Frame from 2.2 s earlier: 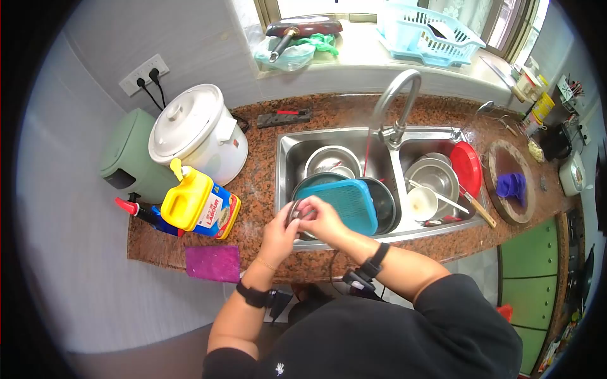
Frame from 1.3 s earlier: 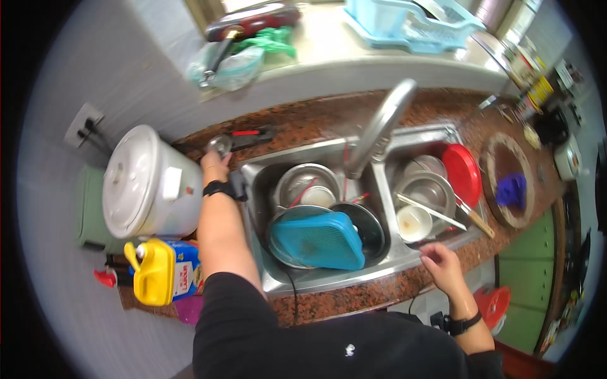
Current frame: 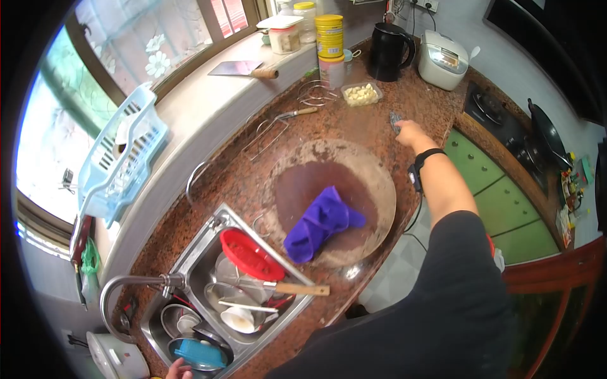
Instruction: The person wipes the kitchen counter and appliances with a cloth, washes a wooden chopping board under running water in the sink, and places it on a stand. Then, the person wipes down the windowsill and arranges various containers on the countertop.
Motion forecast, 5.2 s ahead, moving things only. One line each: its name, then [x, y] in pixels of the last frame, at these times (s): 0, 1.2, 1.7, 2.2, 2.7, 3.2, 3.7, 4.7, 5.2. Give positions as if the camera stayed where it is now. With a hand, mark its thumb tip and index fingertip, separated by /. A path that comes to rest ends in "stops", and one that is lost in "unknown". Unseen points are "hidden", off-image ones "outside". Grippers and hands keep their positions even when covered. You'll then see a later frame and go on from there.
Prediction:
steel wool scrubber: [395, 122] [243, 231] [218, 269] [199, 325] outside outside stops
blue-purple cloth: [321, 223] [321, 223] [321, 223] [321, 223] [321, 223] [321, 223] [322, 216] [172, 376] outside
left hand: [183, 372]/[179, 364] [247, 253]/[233, 244] [228, 284]/[215, 279] [209, 332]/[194, 330] outside outside outside unknown
right hand: [398, 136]/[395, 122] [336, 78]/[336, 78] [258, 65]/[256, 65] [257, 67]/[247, 57] [256, 163]/[242, 158] [224, 343]/[216, 334] [325, 211]/[325, 186] [140, 366]/[152, 370] outside

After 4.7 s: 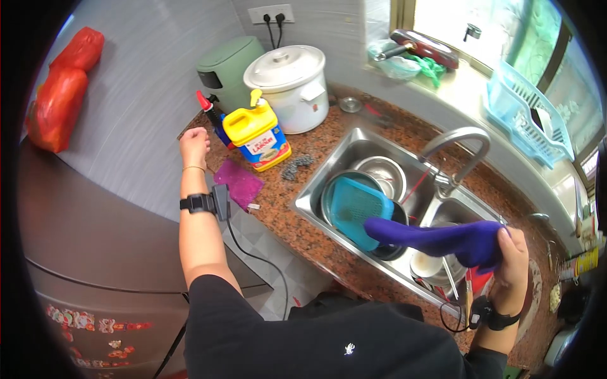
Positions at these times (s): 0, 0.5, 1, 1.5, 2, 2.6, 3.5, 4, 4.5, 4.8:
blue-purple cloth: [446, 242] [515, 274] [573, 235] hidden [548, 213] [498, 171] [470, 149] [464, 136] [486, 153] [460, 130]
blue spray bottle with red trigger: [214, 118] [211, 111] [202, 119] [239, 175] [465, 240] [467, 212] [390, 236] [364, 221] [346, 214] [341, 222]
left hand: [204, 127]/[205, 127] [219, 101]/[209, 95] [186, 89]/[175, 84] [202, 114]/[202, 89] [497, 206]/[497, 183] [474, 207]/[478, 185] [377, 232]/[358, 201] [344, 210]/[330, 192] [327, 212]/[318, 196] [318, 214]/[312, 202]
right hand: [500, 229]/[484, 235] [529, 335]/[564, 283] unknown

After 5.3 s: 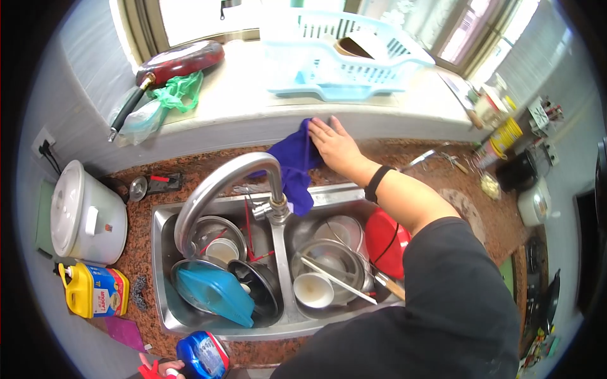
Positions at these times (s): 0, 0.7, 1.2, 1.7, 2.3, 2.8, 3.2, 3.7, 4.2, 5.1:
blue-purple cloth: [294, 161] [545, 212] [495, 228] stops
blue spray bottle with red trigger: [194, 358] outside [413, 339] [412, 332] [337, 357] [327, 359] stops
round wooden chopping board: [465, 213] [465, 213] [465, 213] [465, 213] [465, 213] [444, 243] [450, 243] [461, 250] [491, 267] outside
left hand: [175, 372]/[150, 353] outside/[228, 363] [439, 338]/[419, 330] [440, 322]/[421, 303] [340, 365]/[309, 370] [428, 319]/[421, 312] [423, 249]/[396, 249] [461, 263]/[446, 256] [510, 307]/[506, 297] unknown
right hand: [319, 143]/[309, 128] [583, 195]/[583, 183] [513, 219]/[515, 212] [481, 236]/[477, 226] [423, 227]/[409, 214] [483, 233]/[485, 217] [474, 232]/[475, 224] [473, 223]/[472, 222] [488, 232]/[482, 226] [200, 362]/[180, 327]

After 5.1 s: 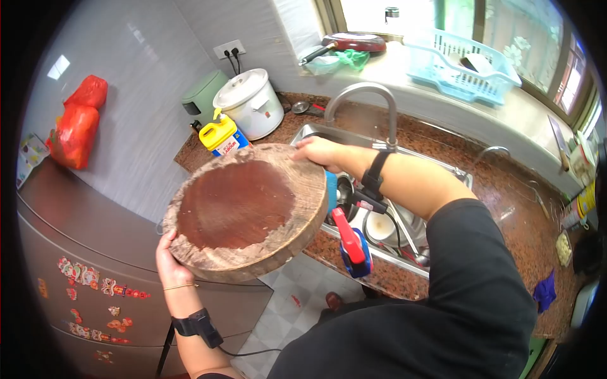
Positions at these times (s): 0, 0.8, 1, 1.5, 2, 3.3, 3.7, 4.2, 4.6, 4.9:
round wooden chopping board: [247, 210] [306, 182] [311, 177] [313, 170] [315, 167] [313, 173] [315, 172] [313, 174] [311, 178] [294, 163]
left hand: [172, 226]/[178, 220] [265, 168]/[263, 166] [272, 163]/[272, 161] [284, 153]/[278, 151] [290, 151]/[281, 148] [289, 162]/[279, 158] [289, 163]/[280, 157] [289, 168]/[276, 161] [291, 167]/[276, 158] [264, 130]/[261, 128]
right hand: [291, 157]/[293, 148] [355, 160]/[356, 155] [372, 135]/[378, 124] [323, 129]/[320, 131] [302, 152]/[303, 140] [326, 126]/[319, 130] [344, 169]/[353, 182] [359, 128]/[370, 119] [343, 159]/[345, 172] [341, 156]/[343, 167]

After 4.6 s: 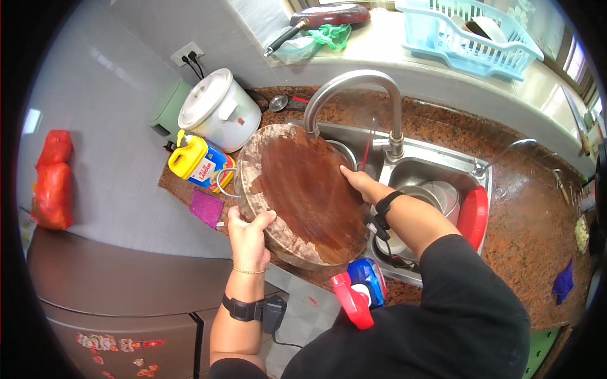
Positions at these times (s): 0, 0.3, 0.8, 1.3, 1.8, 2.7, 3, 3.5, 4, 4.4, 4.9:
round wooden chopping board: [303, 195] [280, 188] [194, 194] [348, 216] hidden hidden [590, 155] [578, 148] [584, 154] [595, 195] [573, 220]
metal wire chopping board stand: hidden hidden hidden [546, 177] [546, 177] [546, 177] [546, 177] [546, 177] [546, 177] [546, 177] [534, 244]
left hand: [271, 210]/[252, 196] [219, 178]/[217, 172] [70, 151]/[86, 143] unknown
right hand: [339, 165]/[343, 177] [336, 166]/[341, 175] [278, 151]/[274, 164] [492, 142]/[444, 137] [578, 263]/[575, 241] [589, 174]/[591, 159] [576, 182]/[579, 169] [570, 182]/[570, 176] unknown

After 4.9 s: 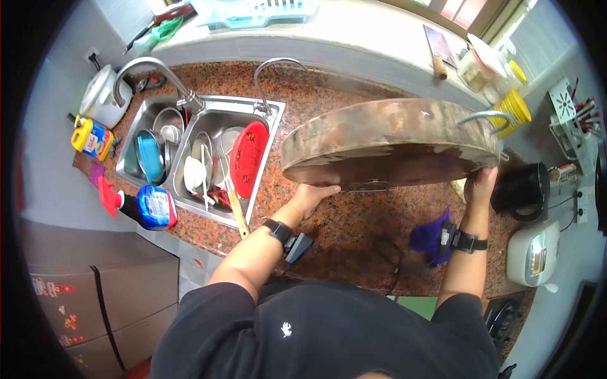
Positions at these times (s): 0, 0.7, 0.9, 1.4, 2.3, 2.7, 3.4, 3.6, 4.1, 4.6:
steel wool scrubber: [115, 147] [115, 147] [115, 147] [115, 147] [115, 147] [115, 147] [115, 147] [115, 147] [115, 147] [118, 129]
round wooden chopping board: [391, 144] [359, 169] [225, 226] [57, 272] [44, 165] [58, 151] [66, 147] stops
metal wire chopping board stand: [365, 187] [349, 223] [283, 278] [120, 284] [71, 176] [80, 163] [73, 165] [76, 167] [74, 162] hidden
left hand: [336, 188]/[335, 175] [302, 230]/[302, 208] [215, 285]/[214, 265] [103, 289]/[100, 282] [64, 183]/[64, 178] [76, 164]/[75, 160] [82, 163]/[82, 157] [83, 163]/[83, 160] [88, 159]/[89, 155] [117, 131]/[117, 124]
right hand: [488, 168]/[482, 136] [523, 205]/[501, 149] [506, 311]/[492, 198] [53, 278]/[55, 247] [44, 161]/[48, 150] [56, 150]/[60, 141] [65, 150]/[67, 137] [67, 150]/[65, 137] [95, 190]/[97, 186] [107, 246]/[106, 237]

